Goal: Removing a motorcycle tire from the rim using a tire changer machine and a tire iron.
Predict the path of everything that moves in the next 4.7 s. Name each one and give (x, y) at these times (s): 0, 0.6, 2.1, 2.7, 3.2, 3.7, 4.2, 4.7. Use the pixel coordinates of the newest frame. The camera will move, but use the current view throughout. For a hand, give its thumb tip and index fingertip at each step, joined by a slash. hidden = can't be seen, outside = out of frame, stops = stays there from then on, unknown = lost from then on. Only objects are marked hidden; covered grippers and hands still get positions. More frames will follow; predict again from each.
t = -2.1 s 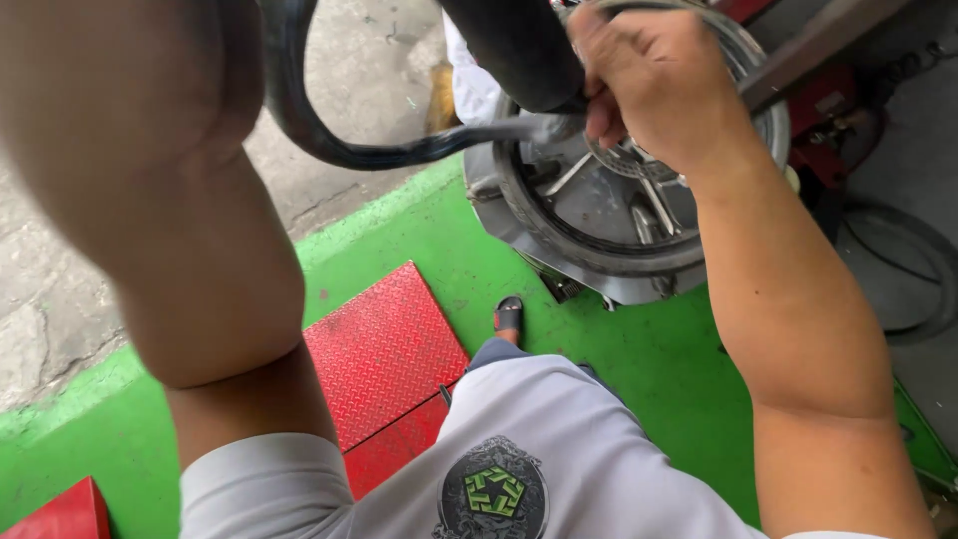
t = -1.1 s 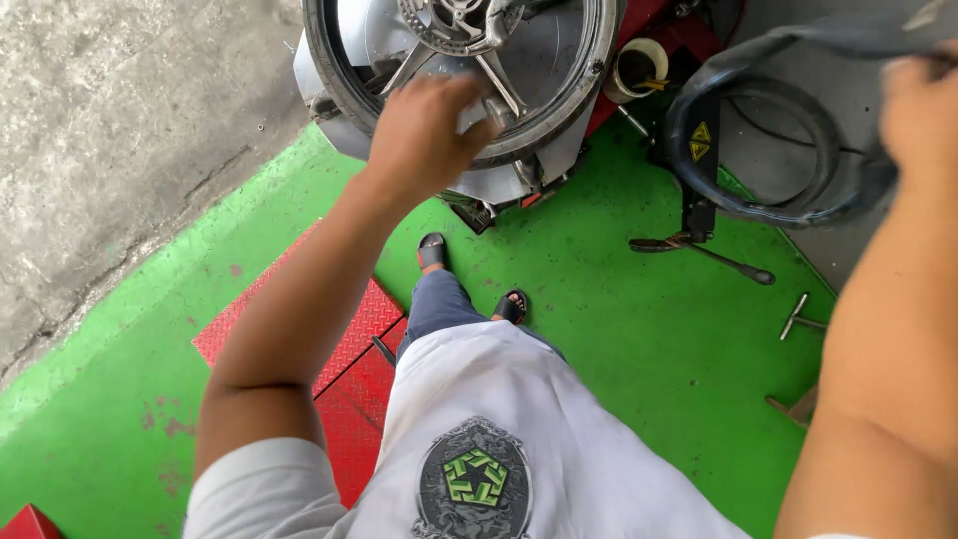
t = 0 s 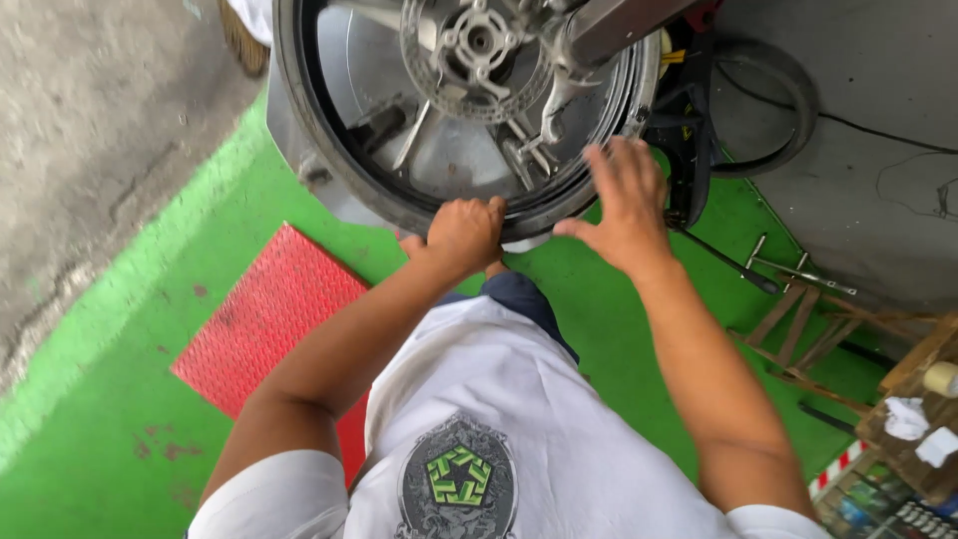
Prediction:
worn black motorcycle tire: (467, 60) (493, 89) (483, 123) (523, 100) (476, 81) (506, 74) (475, 68) (473, 55)
left hand: (489, 249)/(489, 227) (493, 251)/(489, 225) (456, 186)/(454, 209) (458, 202)/(442, 222) (408, 159)/(411, 185) (420, 166)/(412, 189) (378, 126)/(360, 153) (384, 142)/(371, 158)
right hand: (557, 222)/(601, 158) (561, 227)/(567, 205) (574, 240)/(580, 217) (528, 236)/(532, 223) (515, 254)/(532, 233) (489, 247)/(466, 196) (473, 259)/(464, 214) (394, 245)/(441, 224)

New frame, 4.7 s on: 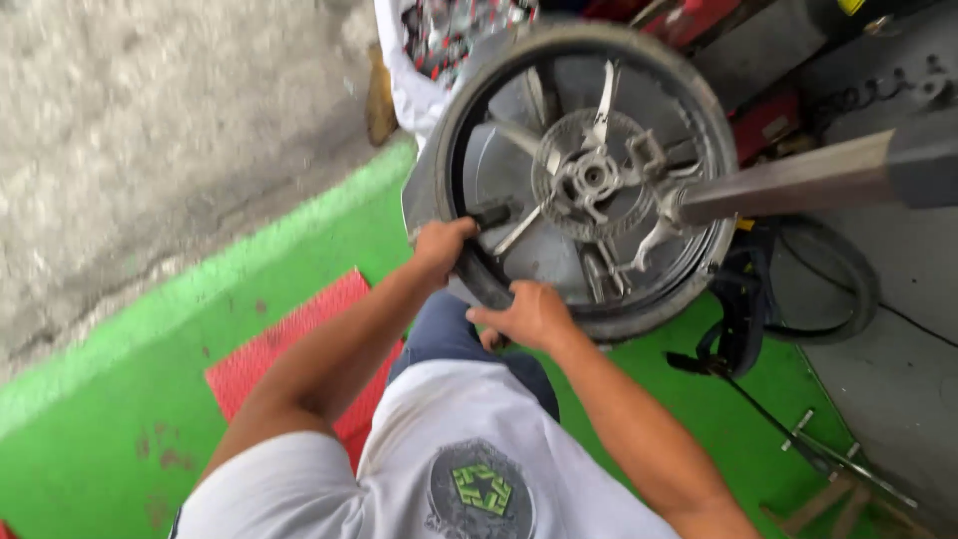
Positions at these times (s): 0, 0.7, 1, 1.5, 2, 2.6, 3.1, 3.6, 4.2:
worn black motorcycle tire: (584, 183) (582, 163) (577, 169) (579, 171) (583, 162) (646, 145) (639, 221) (709, 329) (667, 538)
left hand: (479, 222)/(461, 230) (476, 208)/(454, 225) (472, 159)/(446, 186) (477, 152)/(453, 176) (475, 106)/(461, 135) (618, 55)/(594, 66) (530, 187)/(520, 186) (590, 296)/(563, 289) (450, 237)/(449, 223)
right hand: (471, 308)/(510, 301) (461, 278)/(503, 284) (457, 274)/(500, 274) (445, 220)/(488, 232) (435, 217)/(481, 227) (512, 212)/(539, 219) (530, 346)/(547, 329) (577, 425)/(592, 407) outside/(698, 528)

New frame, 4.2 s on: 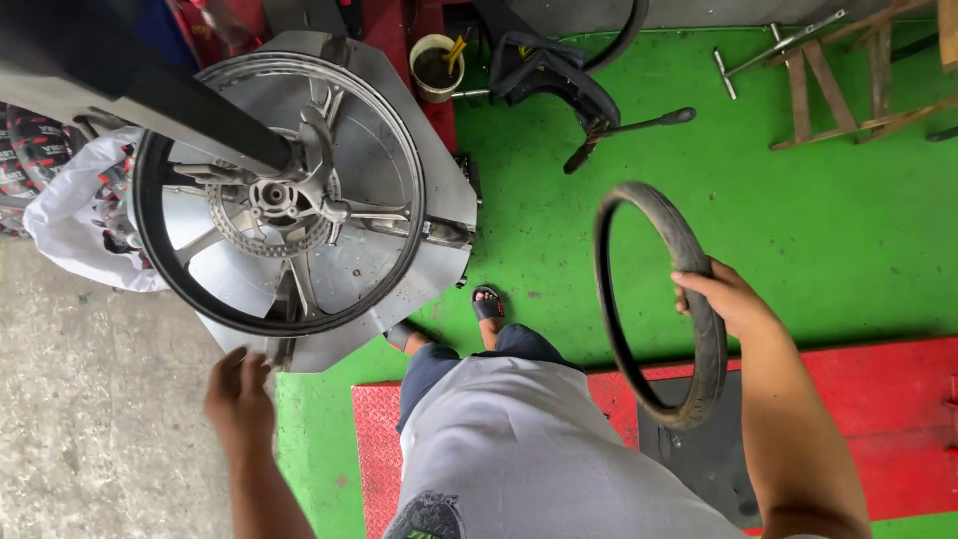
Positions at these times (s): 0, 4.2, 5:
worn black motorcycle tire: (660, 305) (629, 138) (629, 138)
left hand: (256, 358)/(251, 348) (409, 516)/(419, 520) (474, 480)/(482, 480)

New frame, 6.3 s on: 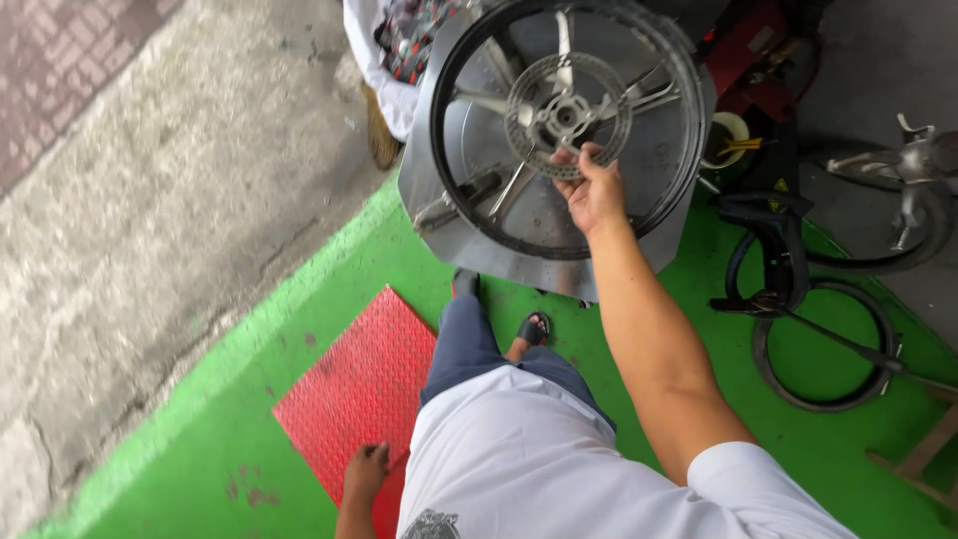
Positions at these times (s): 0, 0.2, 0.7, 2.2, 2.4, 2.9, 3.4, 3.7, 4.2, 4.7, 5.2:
spoked motorcycle rim with brake disc: (566, 117) (565, 129) (562, 128) (709, 169) (751, 252) outside outside outside outside outside outside
left hand: (385, 442)/(384, 450) (356, 413)/(358, 413) (355, 190)/(362, 177) (560, 90)/(619, 118) (627, 154)/(686, 166) outside outside outside outside outside outside

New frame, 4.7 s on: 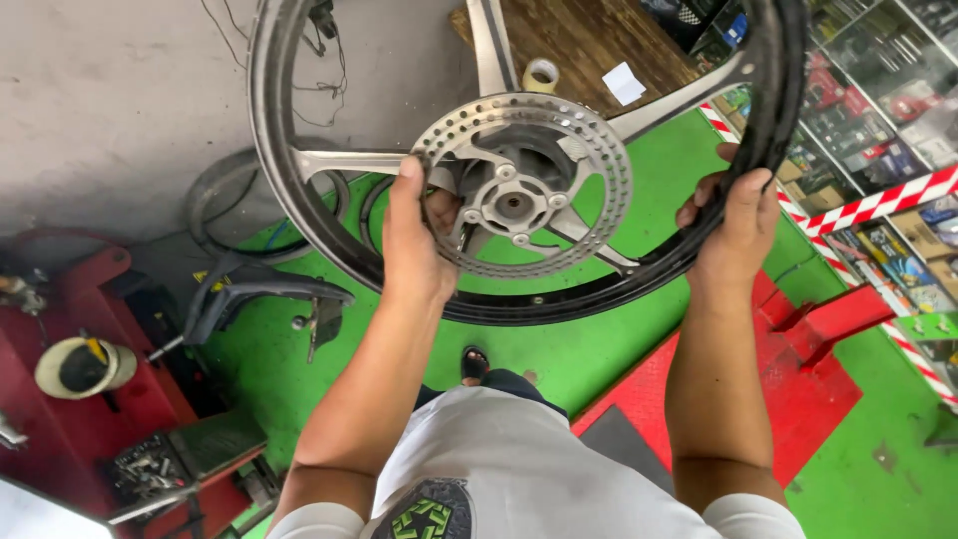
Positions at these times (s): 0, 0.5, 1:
spoked motorcycle rim with brake disc: (516, 183) (440, 158) (364, 174)
left hand: (410, 158)/(450, 174) (336, 177)/(366, 159) (303, 207)/(334, 188)
right hand: (761, 174)/(719, 154) (632, 119)/(632, 83) (451, 146)/(464, 107)

